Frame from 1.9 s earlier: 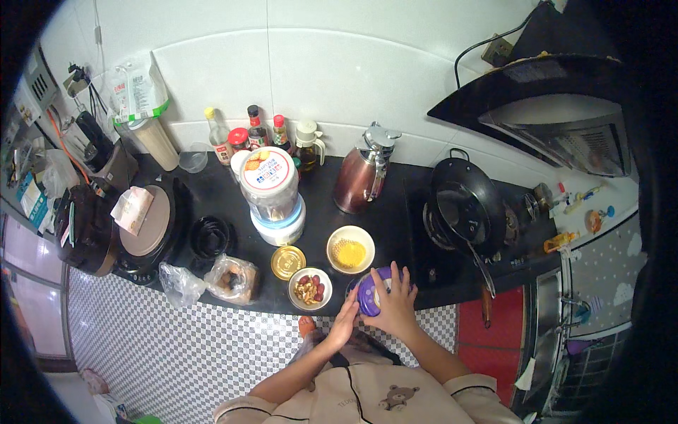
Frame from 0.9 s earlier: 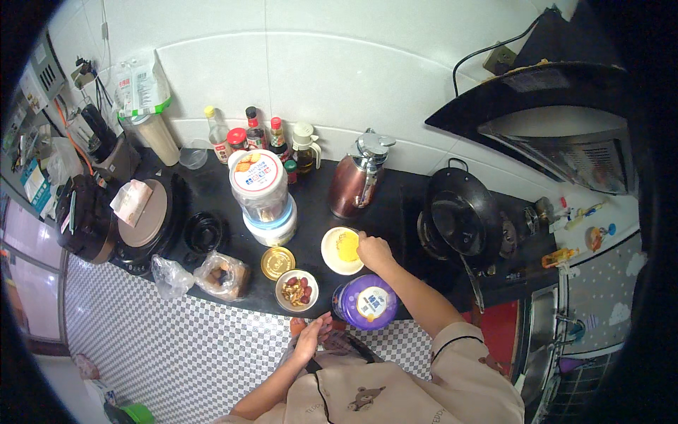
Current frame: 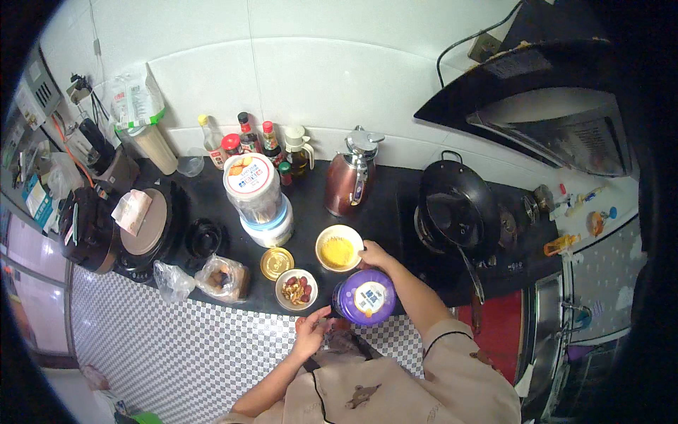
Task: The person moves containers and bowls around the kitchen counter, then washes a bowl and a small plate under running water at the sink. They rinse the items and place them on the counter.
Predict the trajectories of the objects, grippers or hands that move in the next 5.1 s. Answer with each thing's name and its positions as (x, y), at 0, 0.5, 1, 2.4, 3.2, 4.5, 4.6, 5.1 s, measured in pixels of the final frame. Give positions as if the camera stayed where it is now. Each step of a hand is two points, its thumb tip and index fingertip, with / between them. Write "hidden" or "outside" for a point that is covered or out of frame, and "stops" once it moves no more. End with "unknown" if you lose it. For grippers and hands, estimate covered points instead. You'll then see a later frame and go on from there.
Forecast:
gold jar lid: (276, 263) (276, 263) (276, 263) (254, 264) (214, 277) (217, 275) (214, 273) (220, 278)
crumpled clear plastic bag: (173, 281) (173, 281) (173, 281) (227, 273) hidden hidden hidden hidden
left hand: (326, 321)/(328, 309) (353, 325)/(335, 282) (221, 308)/(181, 302) (233, 291)/(233, 288) (215, 298)/(214, 255) (218, 299)/(220, 254) (217, 300)/(217, 254) (221, 305)/(214, 257)
right hand: (359, 252)/(357, 249) (372, 331)/(366, 281) (301, 319)/(294, 291) (252, 281)/(262, 248) (229, 299)/(202, 265) (227, 296)/(210, 261) (219, 292)/(214, 257) (222, 292)/(222, 260)

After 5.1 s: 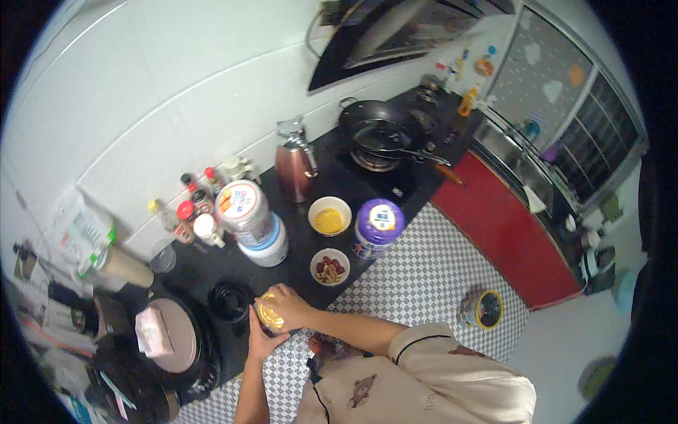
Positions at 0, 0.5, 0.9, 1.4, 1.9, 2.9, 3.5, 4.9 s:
purple-lidded can: (377, 227) (377, 227) (377, 227) (377, 227) (377, 227) (377, 227) (324, 250) (413, 220)
gold jar lid: (270, 314) (377, 333) (469, 312) (506, 272) (510, 223) (499, 215) (501, 236) (492, 270)
square clear plastic jar: (269, 317) (368, 333) (462, 310) (499, 269) (501, 222) (493, 220) (497, 236) (487, 267)
red cabinet door: hidden hidden (355, 246) (355, 246) (365, 255) (393, 284) (423, 268) (423, 268)
left hand: (288, 336)/(249, 306) (286, 328)/(282, 315) (396, 291)/(396, 287) (409, 221)/(412, 223) (415, 211)/(414, 211) (421, 279)/(405, 281) (326, 231)/(298, 224) (417, 230)/(412, 206)
right hand: (280, 325)/(258, 300) (374, 354)/(370, 315) (461, 328)/(474, 298) (500, 284)/(509, 261) (505, 234)/(510, 213) (501, 229)/(496, 204) (500, 248)/(501, 226) (486, 277)/(494, 261)

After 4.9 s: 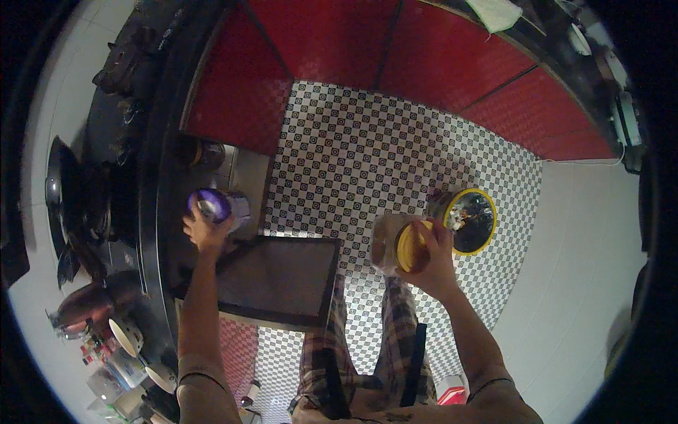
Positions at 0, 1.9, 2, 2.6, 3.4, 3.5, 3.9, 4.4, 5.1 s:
gold jar lid: (414, 247) (197, 209) (195, 214) hidden hidden hidden hidden hidden hidden
square clear plastic jar: (397, 245) (207, 215) (204, 217) (205, 233) hidden hidden hidden hidden hidden
large clear tub with white label lid: (106, 385) (106, 385) (106, 385) (106, 385) (106, 385) (106, 385) (103, 385) (109, 419) (107, 418)
white milk powder can with blue lid: (127, 370) (127, 370) (127, 370) (127, 370) (127, 370) (127, 370) (125, 372) (122, 368) (139, 410)
left hand: (231, 222)/(194, 196) (188, 214)/(197, 206) (186, 219)/(195, 212) (192, 231)/(199, 226) (129, 412)/(120, 415) (120, 409)/(113, 422) (110, 387)/(99, 399) (114, 423)/outside unknown
right hand: (403, 270)/(417, 222) (338, 228)/(343, 183) (340, 227)/(345, 184) (339, 234)/(337, 193) (177, 390)/(149, 373) (161, 394)/(135, 379) (140, 383)/(113, 369) (133, 383)/(109, 370) outside/(133, 423)

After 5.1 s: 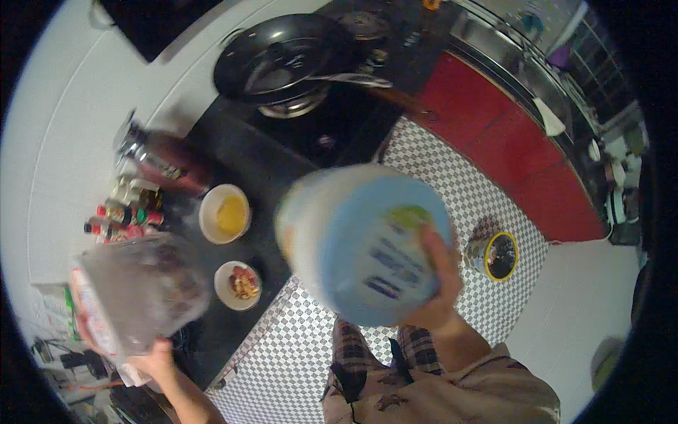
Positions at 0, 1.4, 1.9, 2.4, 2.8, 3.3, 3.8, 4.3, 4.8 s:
large clear tub with white label lid: (140, 291) (339, 150) (341, 151) hidden hidden hidden hidden hidden hidden
white milk powder can with blue lid: (366, 244) (467, 186) (427, 163) (361, 151) (347, 152) hidden hidden hidden hidden
red cabinet door: (398, 233) (398, 233) (398, 233) (398, 233) (398, 233) (384, 238) (405, 212) (391, 160) hidden
left hand: (166, 333)/(84, 318) (343, 155)/(329, 142) (354, 168)/(343, 160) (359, 153)/(358, 156) (331, 164)/(329, 163) (379, 244)/(368, 245) (406, 220)/(398, 210) (372, 171)/(371, 167) (368, 158)/(373, 152)
right hand: (377, 309)/(415, 229) (468, 203)/(482, 178) (428, 181)/(440, 152) (371, 166)/(384, 132) (372, 176)/(370, 163) (441, 256)/(436, 269) (469, 216)/(466, 217) (434, 132)/(427, 134) (423, 108)/(418, 113)

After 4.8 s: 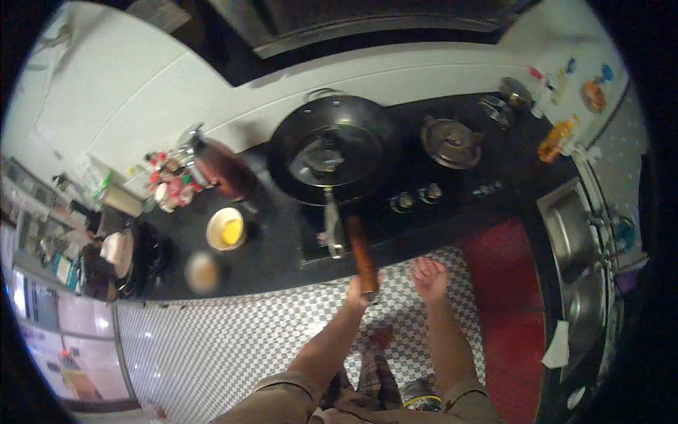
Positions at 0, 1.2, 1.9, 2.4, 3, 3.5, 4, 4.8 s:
bowl of yellow millet: (226, 229) (246, 250) (495, 413) (552, 411) (577, 392) (565, 403) (558, 413) hidden
small bowl of red dates and nuts: (202, 272) (211, 280) (441, 374) (551, 355) (568, 377) (577, 377) (573, 384) (574, 384)
left hand: (363, 269)/(373, 267) (214, 291)/(216, 285) (413, 360)/(411, 359) (531, 349)/(528, 342) (550, 373)/(550, 366) (561, 376)/(558, 371) (558, 381)/(556, 378) (554, 353)/(567, 339)
right hand: (441, 264)/(431, 267) (269, 267)/(276, 260) (472, 421)/(481, 414) (528, 421)/(528, 416) (560, 400)/(559, 397) (548, 413)/(547, 411) (541, 423)/(540, 420) unknown

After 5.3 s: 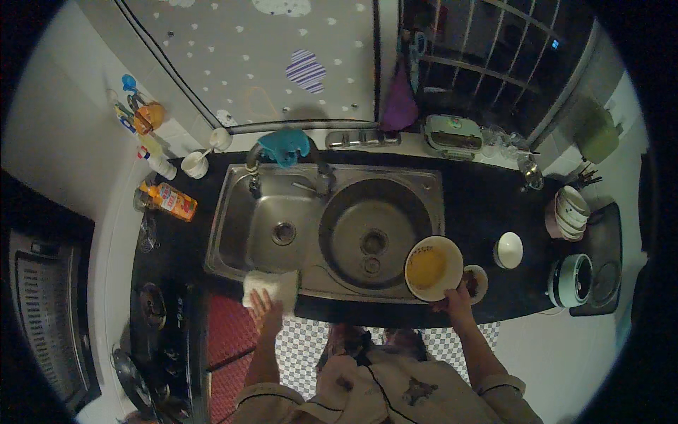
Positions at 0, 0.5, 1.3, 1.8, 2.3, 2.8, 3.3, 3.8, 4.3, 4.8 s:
bowl of yellow millet: (433, 268) (378, 262) (393, 242) (373, 235) stops
white dishcloth: (270, 290) (253, 279) stops
faucet spout with teal cloth: (278, 147) (282, 147) (336, 165) stops
left hand: (283, 305)/(266, 291) (262, 188)/(251, 173) (337, 221)/(337, 199) (303, 216)/(298, 196) (363, 248)/(362, 237) (361, 249)/(359, 240) (362, 245)/(357, 233) stops
right hand: (448, 289)/(447, 276) (387, 283)/(391, 274) (397, 253)/(403, 247) (380, 249)/(382, 244) (381, 256)/(383, 249) (376, 250)/(385, 235) (362, 260)/(365, 250) (362, 256)/(364, 249) (359, 252)/(360, 243) (366, 239)/(370, 233)

